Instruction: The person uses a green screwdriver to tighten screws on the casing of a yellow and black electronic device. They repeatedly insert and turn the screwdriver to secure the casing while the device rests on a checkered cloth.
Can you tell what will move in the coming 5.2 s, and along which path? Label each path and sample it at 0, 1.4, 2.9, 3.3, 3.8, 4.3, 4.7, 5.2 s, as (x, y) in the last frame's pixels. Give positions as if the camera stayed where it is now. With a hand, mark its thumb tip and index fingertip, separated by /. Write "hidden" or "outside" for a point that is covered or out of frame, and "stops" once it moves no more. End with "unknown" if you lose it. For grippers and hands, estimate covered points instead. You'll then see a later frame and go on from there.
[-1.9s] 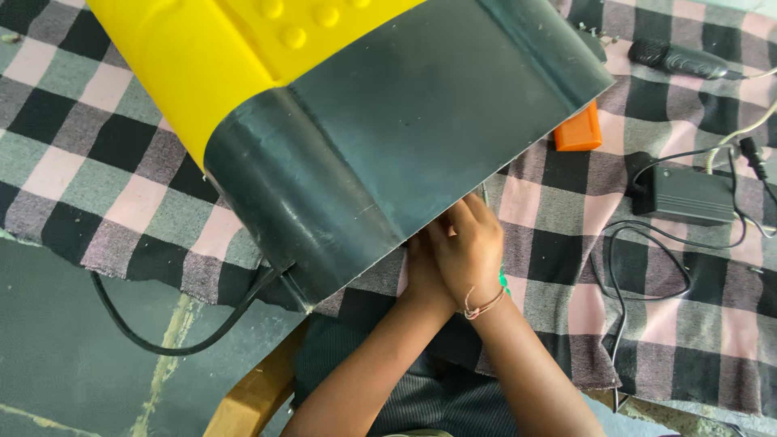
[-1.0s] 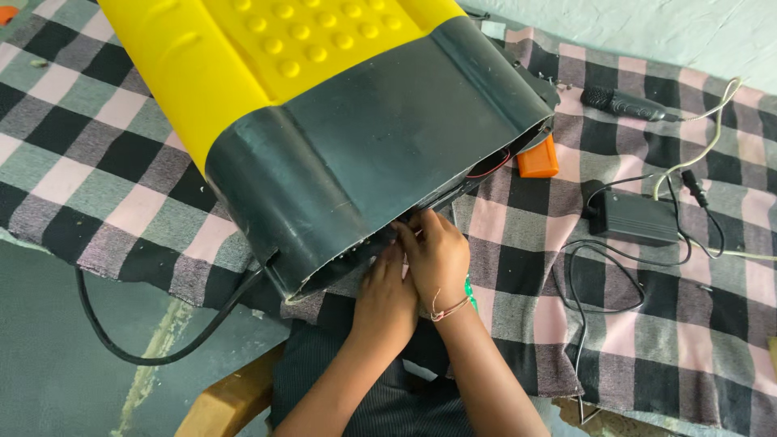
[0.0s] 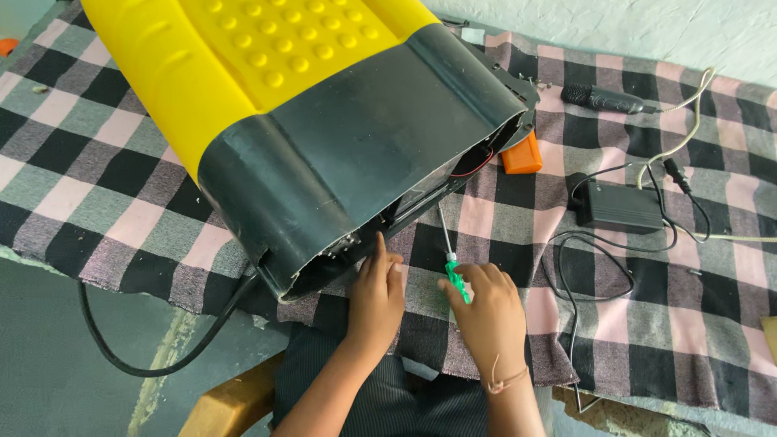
green-handled screwdriver: (453, 266) (442, 294) (447, 292) (446, 288) (440, 292) (431, 292) (440, 284) (437, 288)
left hand: (396, 266)/(379, 230) (401, 258)/(389, 220) (401, 255)/(392, 221) (399, 257)/(392, 223) (399, 256)/(393, 225) (395, 255)/(384, 220) stops
right hand: (441, 284)/(458, 274) (462, 335)/(468, 310) (469, 327)/(475, 306) (465, 320)/(478, 296) (470, 306)/(458, 300) (455, 313)/(451, 304) (452, 314)/(462, 287) (445, 322)/(457, 303)

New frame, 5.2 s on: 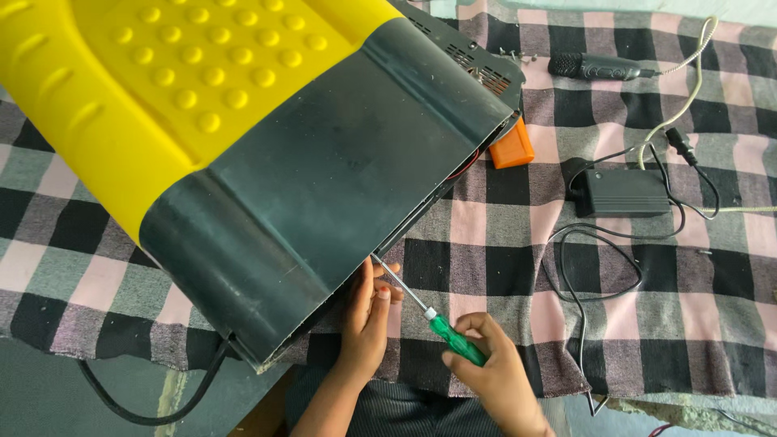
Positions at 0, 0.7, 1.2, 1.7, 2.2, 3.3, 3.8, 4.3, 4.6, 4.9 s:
green-handled screwdriver: (433, 317) (432, 316) (431, 318) (429, 320) (423, 320) stops
left hand: (384, 290)/(369, 251) (384, 291)/(369, 250) (383, 290)/(367, 251) (384, 290)/(367, 250) (386, 293)/(370, 251) (404, 302)/(423, 293) (409, 293)/(416, 303) (412, 301)/(417, 303) (409, 295)/(414, 306) (417, 320)/(430, 312)
right hand: (445, 357)/(456, 334) (455, 336)/(451, 328) (449, 346)/(462, 332) (441, 352)/(455, 332) (448, 337)/(436, 336) (449, 333)/(436, 336) (450, 349)/(456, 331) (450, 356)/(455, 335) (447, 357)/(433, 346) (452, 359)/(437, 341)

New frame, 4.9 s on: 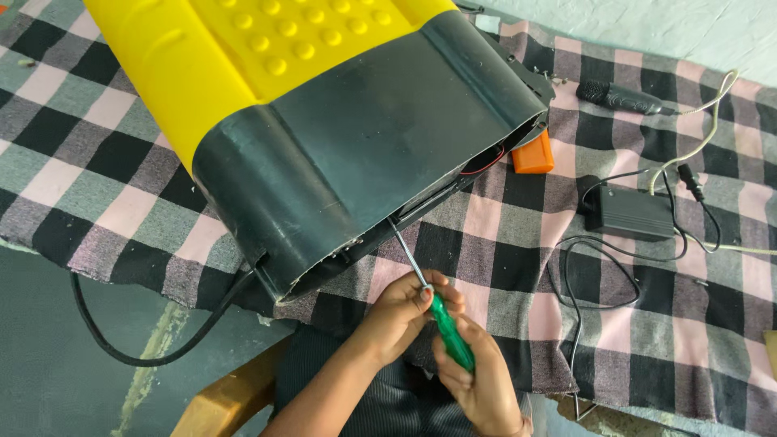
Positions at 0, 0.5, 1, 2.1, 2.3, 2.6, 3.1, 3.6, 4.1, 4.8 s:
left hand: (430, 291)/(443, 286) (440, 291)/(443, 286) (434, 289)/(443, 285) (430, 283)/(441, 288) (429, 283)/(440, 287) (435, 283)/(441, 286) (427, 270)/(437, 273) (418, 271)/(439, 274) (425, 266)/(435, 271) (435, 280)/(443, 282)
right hand: (456, 335)/(442, 319) (449, 338)/(448, 320) (460, 336)/(474, 308) (426, 342)/(451, 299) (432, 332)/(456, 310) (429, 334)/(431, 337) (460, 324)/(467, 304) (452, 325)/(432, 329) (446, 328)/(458, 313) (459, 328)/(472, 312)

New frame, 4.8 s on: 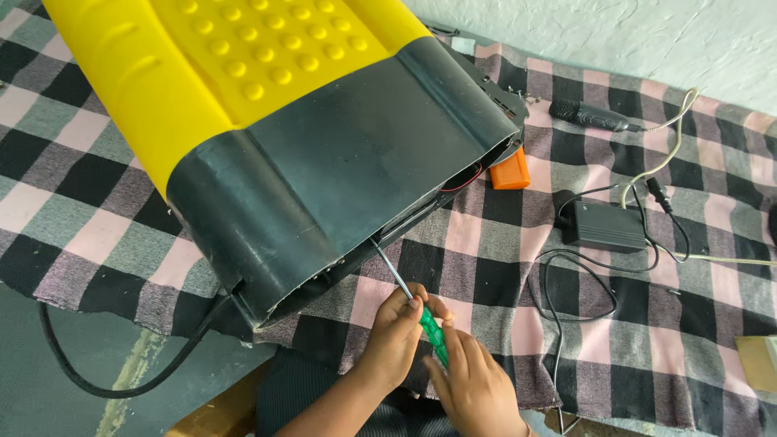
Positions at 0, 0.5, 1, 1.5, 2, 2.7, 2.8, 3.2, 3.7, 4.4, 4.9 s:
left hand: (418, 298)/(426, 299) (418, 305)/(438, 298) (420, 297)/(430, 295) (416, 301)/(427, 300) (422, 303)/(427, 301) (415, 298)/(421, 297) (422, 297)/(423, 297) (416, 297)/(428, 297) (418, 306)/(431, 308) (405, 310)/(419, 314) (418, 293)/(423, 293)
right hand: (442, 345)/(455, 328) (454, 327)/(431, 332) (432, 355)/(443, 329) (447, 344)/(439, 336) (429, 349)/(449, 321) (426, 349)/(446, 325) (434, 344)/(435, 337) (438, 344)/(450, 332) (436, 325)/(417, 338) (445, 338)/(421, 349) (424, 346)/(445, 321)

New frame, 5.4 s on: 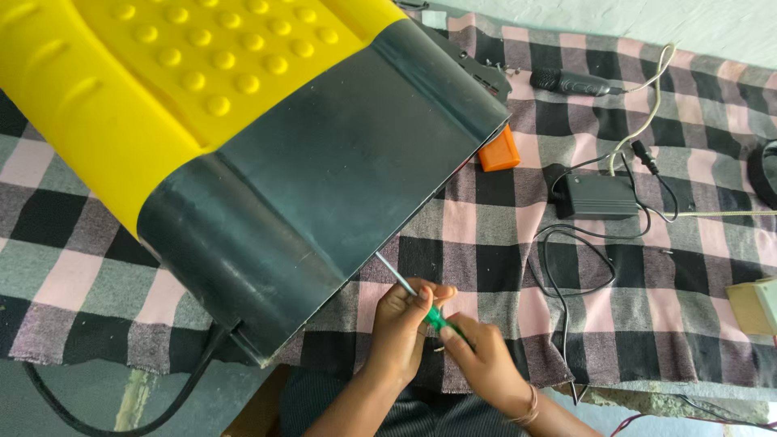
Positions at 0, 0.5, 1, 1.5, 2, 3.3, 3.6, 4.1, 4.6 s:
left hand: (427, 288)/(434, 288) (426, 306)/(433, 295) (422, 304)/(431, 294) (423, 298)/(430, 290) (421, 305)/(429, 295) (429, 288)/(435, 280) (425, 287)/(436, 276) (411, 285)/(424, 260) (413, 291)/(425, 266)
right hand: (443, 330)/(444, 336) (459, 326)/(442, 334) (440, 344)/(462, 324) (454, 316)/(440, 333) (444, 356)/(457, 317) (442, 319)/(459, 308) (439, 325)/(457, 322) (435, 327)/(443, 338) (441, 317)/(436, 342)

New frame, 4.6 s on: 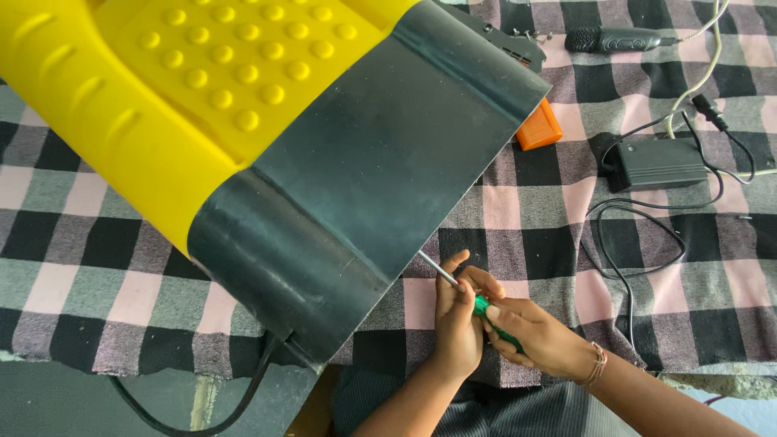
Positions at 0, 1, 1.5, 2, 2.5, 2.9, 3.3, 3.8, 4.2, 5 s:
green-handled screwdriver: (471, 299) (492, 352) (529, 345) (549, 333) (543, 337) (541, 334) (513, 350) (524, 344) (540, 338) (537, 342)
yellow and black sprayer tank: (310, 100) (312, 96) (293, 106) (322, 77) stops
left hand: (462, 283)/(471, 255) (307, 366)/(264, 301) (258, 407)/(229, 316) (441, 310)/(422, 307) (464, 250)/(445, 205) (442, 244)/(437, 227) (417, 215)/(411, 246) (430, 206)/(424, 228) (471, 225)/(446, 182) (471, 200)/(426, 167)
right hand: (494, 307)/(491, 333) (518, 373)/(518, 356) (552, 365)/(545, 340) (574, 353)/(572, 334) (571, 356)/(566, 331) (568, 351)/(565, 326) (543, 361)/(538, 341) (552, 357)/(550, 336) (572, 355)/(565, 328) (572, 359)/(564, 332)

